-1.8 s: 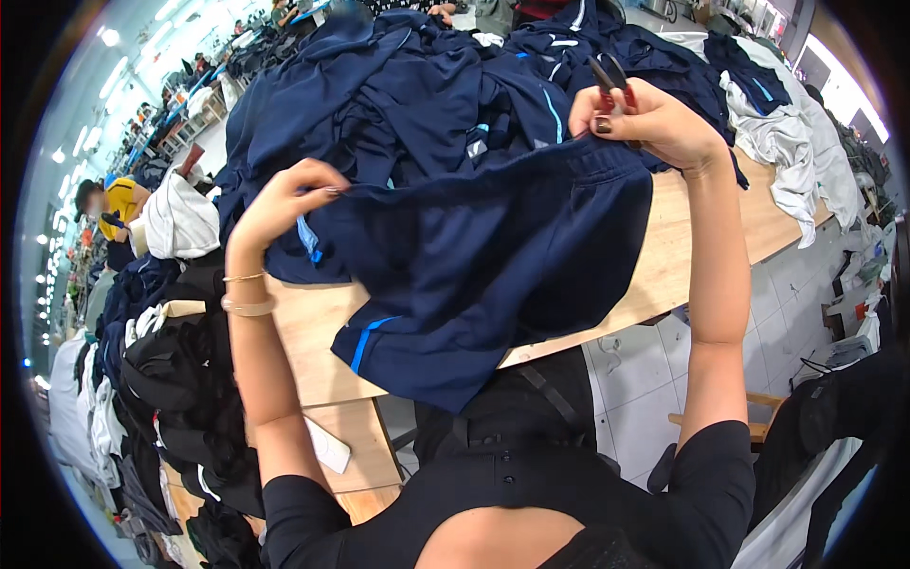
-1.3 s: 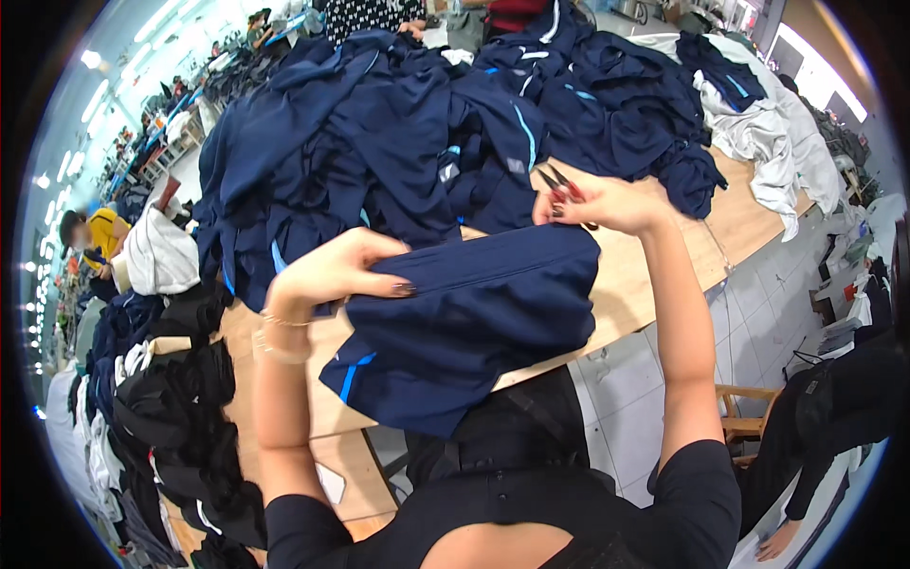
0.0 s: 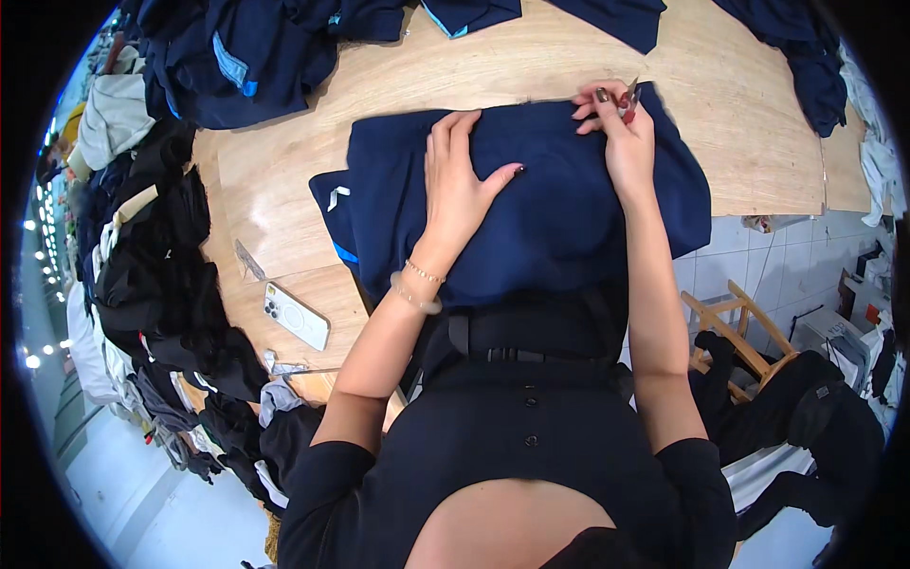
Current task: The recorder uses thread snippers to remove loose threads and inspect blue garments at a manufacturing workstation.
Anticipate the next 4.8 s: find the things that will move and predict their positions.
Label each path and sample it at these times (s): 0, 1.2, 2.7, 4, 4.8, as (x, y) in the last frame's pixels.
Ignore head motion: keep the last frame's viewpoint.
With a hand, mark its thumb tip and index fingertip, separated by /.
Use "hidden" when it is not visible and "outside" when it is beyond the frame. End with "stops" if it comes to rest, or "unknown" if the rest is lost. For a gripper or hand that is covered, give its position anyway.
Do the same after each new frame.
navy blue shorts: (523, 202) (519, 194) (519, 194) (517, 192) (517, 177)
red-handled thread snippers: (628, 102) (586, 116) (623, 112) (605, 97) (589, 172)
left hand: (513, 167)/(485, 119) (534, 183)/(490, 111) (478, 118)/(476, 112) (498, 115)/(497, 114) (496, 102)/(481, 70)
right hand: (606, 85)/(588, 86) (557, 112)/(556, 106) (589, 105)/(578, 94) (586, 103)/(585, 95) (574, 178)/(591, 167)

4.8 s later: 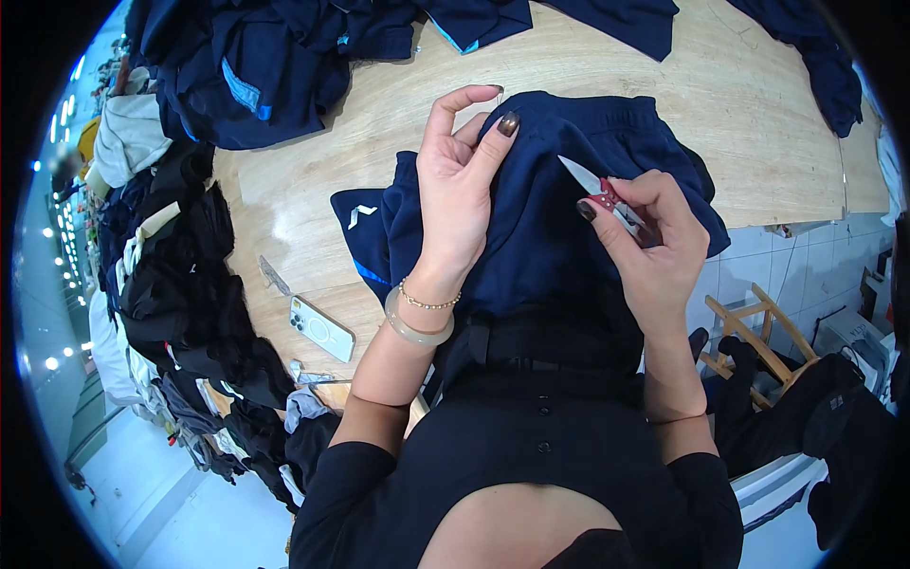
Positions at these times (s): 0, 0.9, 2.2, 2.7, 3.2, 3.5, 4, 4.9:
navy blue shorts: (533, 206) (535, 202) (528, 220) (527, 218) (536, 215) (541, 220) (548, 208) (502, 182)
red-handled thread snippers: (607, 196) (606, 193) (586, 166) (585, 165) (609, 147) (633, 116) (607, 154) outside
left hand: (512, 125)/(496, 91) (527, 138)/(510, 103) (512, 136)/(525, 108) (509, 134)/(522, 110) (516, 136)/(528, 110) (517, 156)/(528, 142) (544, 176)/(523, 122) (261, 2)/(259, 1)
right hand: (592, 203)/(609, 191) (590, 202)/(610, 190) (588, 190)/(592, 148) (583, 188)/(589, 146) (597, 167)/(598, 124) (616, 137)/(607, 118) (591, 175)/(595, 143) (576, 46)/(562, 49)

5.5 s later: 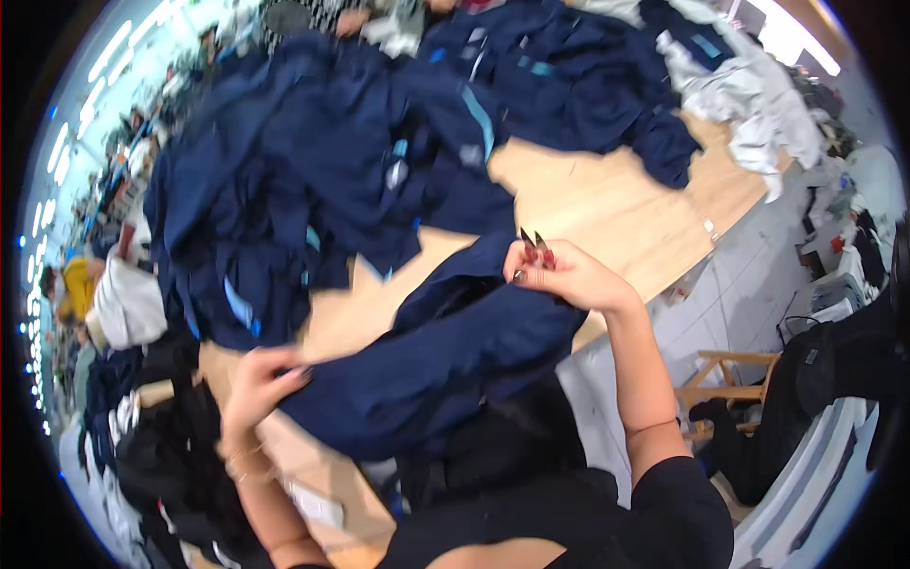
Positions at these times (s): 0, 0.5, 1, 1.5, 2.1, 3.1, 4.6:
navy blue shorts: (434, 363) (454, 355) stops
red-handled thread snippers: (539, 253) (536, 271) (503, 276) (487, 317) stops
left hand: (302, 373)/(298, 375) (433, 354)/(422, 335) (456, 340)/(449, 335) (468, 353)/(451, 324) (469, 351)/(452, 323) (472, 354)/(453, 324) (467, 351)/(455, 341)
right hand: (514, 271)/(515, 272) (510, 283)/(500, 285) (484, 285)/(478, 293) (486, 325)/(488, 310) (492, 334)/(494, 319) (488, 335)/(492, 323) (490, 328)/(495, 316)

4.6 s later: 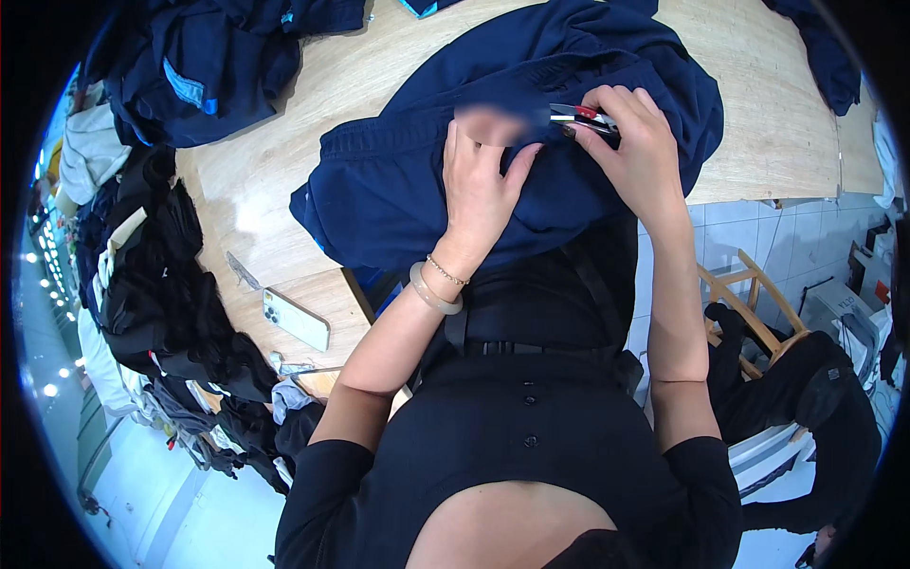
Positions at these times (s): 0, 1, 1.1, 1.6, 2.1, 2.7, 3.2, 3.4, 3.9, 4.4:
navy blue shorts: (520, 145) (520, 147) (520, 147) (519, 146) (526, 142) (524, 138) (517, 137) (518, 136) (534, 146) (550, 156)
red-handled thread snippers: (584, 118) (581, 121) (580, 121) (580, 100) (633, 90) (624, 89) (572, 101) stops
left hand: (532, 148)/(518, 130) (532, 148)/(519, 130) (531, 148)/(518, 130) (532, 149)/(517, 130) (520, 121)/(527, 111) (454, 79)/(442, 59) (533, 143)/(511, 96) (532, 143)/(509, 99) unknown

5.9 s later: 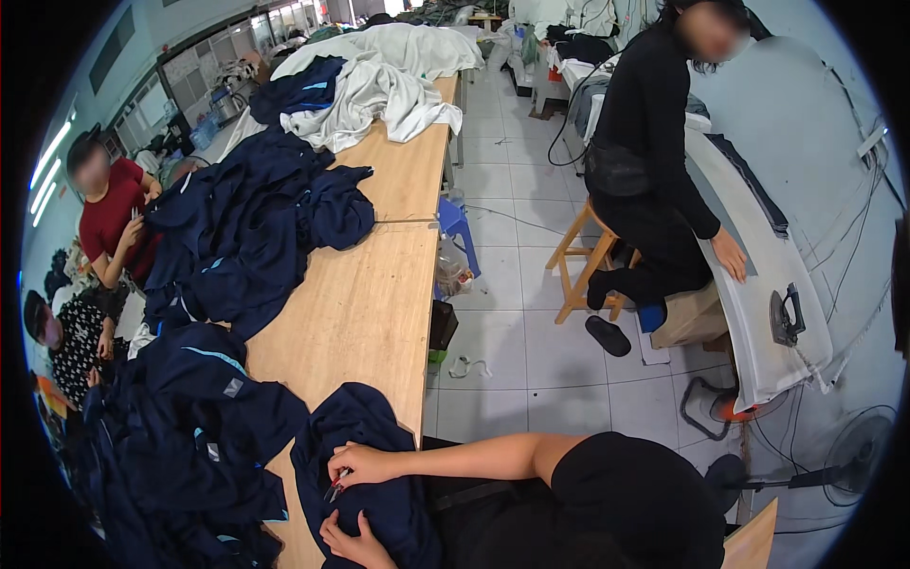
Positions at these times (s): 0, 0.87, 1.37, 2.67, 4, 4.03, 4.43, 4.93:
navy blue shorts: (370, 491) (369, 491) (369, 491) (367, 522) (362, 515) (362, 515) (372, 506) (377, 508)
red-handled thread snippers: (340, 482) (338, 482) (338, 483) (347, 484) (342, 454) (341, 453) (341, 451) (343, 469)
right hand: (344, 489)/(339, 483) (344, 491)/(340, 484) (344, 490)/(340, 484) (348, 484)/(343, 476) (340, 445)/(338, 462) (341, 445)/(339, 462) (341, 444)/(340, 463) (350, 478)/(345, 469)

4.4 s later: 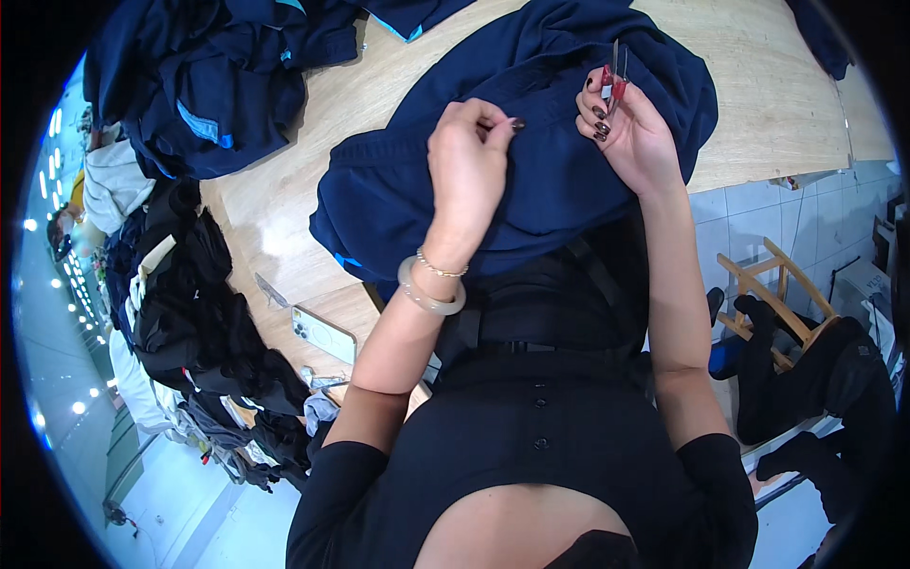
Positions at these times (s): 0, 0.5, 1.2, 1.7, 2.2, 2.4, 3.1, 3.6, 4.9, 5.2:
red-handled thread snippers: (613, 83) (587, 95) (556, 124) (551, 120) (544, 111) (551, 108) (572, 109) (552, 130) (595, 86) (575, 94)
left hand: (510, 127)/(498, 128) (480, 116)/(483, 114) (484, 100)/(490, 104) (482, 98)/(489, 101) (484, 100)/(490, 104) (455, 96)/(467, 99) (487, 140)/(489, 142) (487, 128)/(491, 134) (529, 130)/(514, 114) (508, 120)/(511, 111)
right hand: (623, 79)/(594, 86) (580, 111)/(588, 97) (557, 132)/(575, 124) (552, 128)/(568, 118) (549, 118)/(560, 106) (553, 119)/(565, 104) (571, 121)/(583, 111) (559, 137)/(569, 125) (596, 102)/(601, 78) (579, 111)/(588, 81)

